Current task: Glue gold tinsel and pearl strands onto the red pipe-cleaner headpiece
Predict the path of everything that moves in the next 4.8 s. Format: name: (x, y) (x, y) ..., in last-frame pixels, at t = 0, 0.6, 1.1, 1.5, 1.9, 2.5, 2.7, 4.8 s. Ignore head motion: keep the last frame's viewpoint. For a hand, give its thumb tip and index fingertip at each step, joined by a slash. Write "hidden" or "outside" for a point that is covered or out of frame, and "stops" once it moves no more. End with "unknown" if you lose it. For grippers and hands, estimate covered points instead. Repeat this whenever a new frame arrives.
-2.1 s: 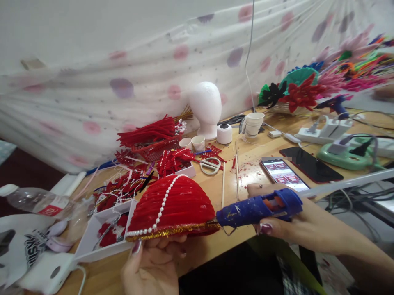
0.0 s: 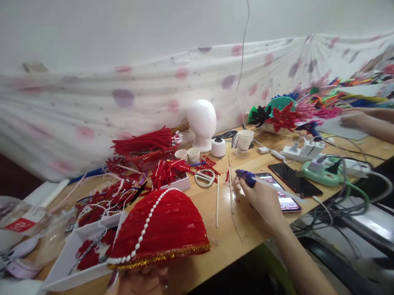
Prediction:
red pipe-cleaner headpiece: hidden hidden (168, 231) (164, 226) (163, 227) (163, 226) (164, 225) (158, 231)
blue hot glue gun: (251, 179) (248, 183) (244, 185) stops
white pearl strand: hidden hidden (157, 226) (156, 219) (164, 222) (166, 234) (168, 235) (163, 258)
right hand: (240, 178)/(241, 186) (249, 195)/(260, 209) (178, 193)/(180, 193) (181, 190)/(182, 194) (192, 187)/(197, 196) (210, 210)/(218, 223) (212, 215)/(217, 228) (206, 256)/(197, 258)

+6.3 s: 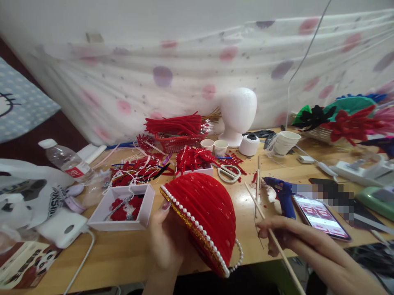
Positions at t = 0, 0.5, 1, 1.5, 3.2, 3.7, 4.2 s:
red pipe-cleaner headpiece: (201, 220) (201, 203) (192, 200) (190, 203) hidden hidden (189, 206)
white pearl strand: (202, 231) (212, 185) (205, 205) (202, 203) hidden hidden (198, 210)
wooden stick: (274, 238) (275, 242) (268, 208) (263, 199) hidden hidden (224, 202)
left hand: (170, 203)/(178, 202) (177, 208)/(185, 204) (227, 242)/(203, 204) (215, 244)/(213, 219) unknown
right hand: (276, 230)/(258, 226) (254, 222)/(234, 203) (250, 188)/(234, 192) (248, 191)/(230, 198) unknown

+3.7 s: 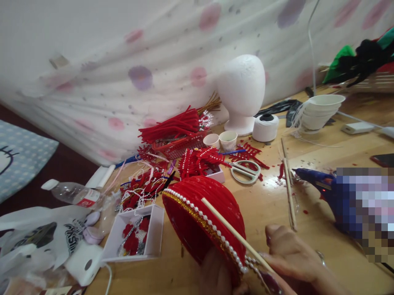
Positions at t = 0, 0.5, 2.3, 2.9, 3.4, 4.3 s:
white pearl strand: hidden (213, 230) (221, 222) (218, 230) (228, 234) (228, 234)
wooden stick: hidden (236, 252) (270, 235) (255, 230) (266, 244) (330, 284)

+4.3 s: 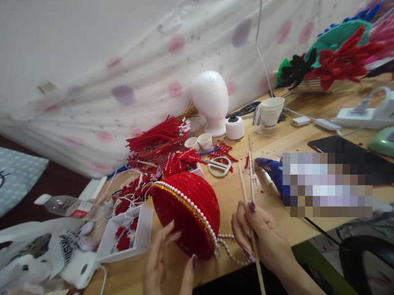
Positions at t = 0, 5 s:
wooden stick: (251, 229) (262, 155)
right hand: (245, 202)/(244, 234) (235, 153)/(235, 186)

